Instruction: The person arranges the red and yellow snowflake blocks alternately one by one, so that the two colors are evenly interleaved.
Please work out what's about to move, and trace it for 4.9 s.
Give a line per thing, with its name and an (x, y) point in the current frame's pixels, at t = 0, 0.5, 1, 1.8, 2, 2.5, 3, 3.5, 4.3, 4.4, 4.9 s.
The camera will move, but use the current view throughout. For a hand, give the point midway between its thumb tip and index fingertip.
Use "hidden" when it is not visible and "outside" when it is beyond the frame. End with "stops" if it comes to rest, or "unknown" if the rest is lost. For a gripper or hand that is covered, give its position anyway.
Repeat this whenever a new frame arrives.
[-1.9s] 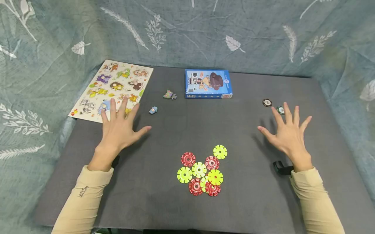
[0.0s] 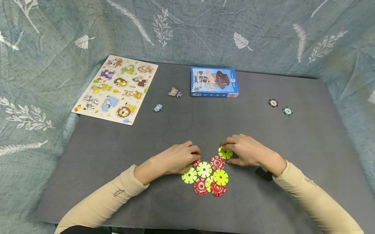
red snowflake block: (195, 160) (193, 160) (171, 138) (154, 126) stops
yellow snowflake block: (226, 152) (226, 153) (226, 154) (227, 153) (225, 146) (193, 125) (169, 120) stops
left hand: (190, 159) (186, 160) (164, 140) (152, 125) (151, 124) stops
right hand: (216, 155) (215, 154) (215, 155) (215, 154) (214, 147) (183, 126) (160, 120) (158, 120) (157, 121) (157, 121) (181, 122)

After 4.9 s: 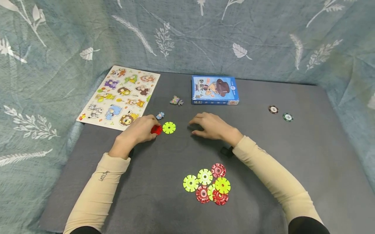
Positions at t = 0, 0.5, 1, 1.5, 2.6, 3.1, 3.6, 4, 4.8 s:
red snowflake block: (219, 171) (219, 171) (218, 171) (219, 171) (222, 168) (220, 147) (199, 133) (185, 128) (182, 128)
left hand: (152, 130) (152, 130) (152, 130) (152, 130) (165, 128) stops
right hand: (183, 129) (208, 155) (208, 172) (210, 170) (213, 168) (211, 146) (190, 133) (175, 129) (174, 129)

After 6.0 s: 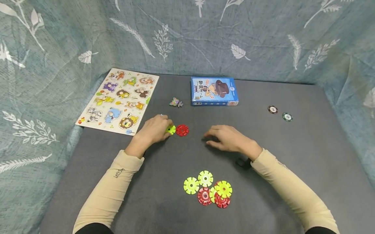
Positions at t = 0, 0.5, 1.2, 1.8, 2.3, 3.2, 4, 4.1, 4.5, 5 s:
yellow snowflake block: (223, 189) (223, 189) (223, 187) (224, 185) (225, 179) (204, 131) (196, 129) stops
left hand: (165, 130) (166, 130) (165, 130) (166, 129) (179, 130) stops
right hand: (197, 140) (209, 179) (212, 189) (212, 186) (214, 179) (194, 131) (186, 128) stops

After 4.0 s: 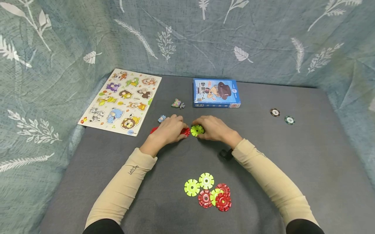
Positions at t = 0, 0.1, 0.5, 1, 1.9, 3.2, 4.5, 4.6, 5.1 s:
red snowflake block: (223, 202) (223, 202) (223, 202) (223, 202) (223, 202) (224, 203) (216, 137) (214, 134) (211, 131)
right hand: (187, 130) (187, 130) (187, 130) (188, 131) (204, 159) (213, 200) (206, 138) (204, 135) (200, 132)

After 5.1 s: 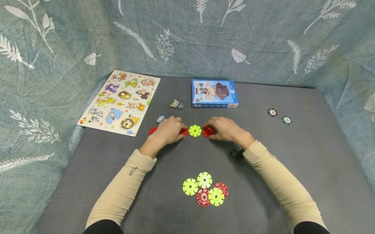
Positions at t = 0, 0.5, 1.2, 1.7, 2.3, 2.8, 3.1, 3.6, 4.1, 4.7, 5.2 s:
yellow snowflake block: (204, 180) (204, 180) (204, 180) (204, 180) (204, 180) (204, 180) (204, 180) (204, 180) (204, 180) (212, 168) (223, 141)
right hand: (198, 132) (198, 131) (198, 132) (198, 132) (201, 140) (198, 155) (195, 169) (196, 181) (196, 182) (203, 168) (212, 142)

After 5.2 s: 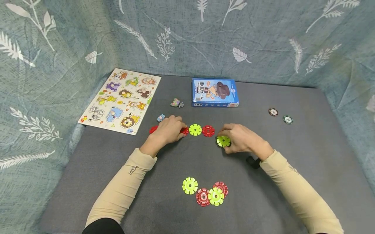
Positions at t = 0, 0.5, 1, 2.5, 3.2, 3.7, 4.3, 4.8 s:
yellow snowflake block: (223, 140) (221, 131) stops
left hand: (179, 132) (179, 132) (179, 132) (190, 131) stops
right hand: (213, 142) (212, 132) (211, 131) (210, 131) (210, 151) (196, 195) (195, 199) (192, 198)

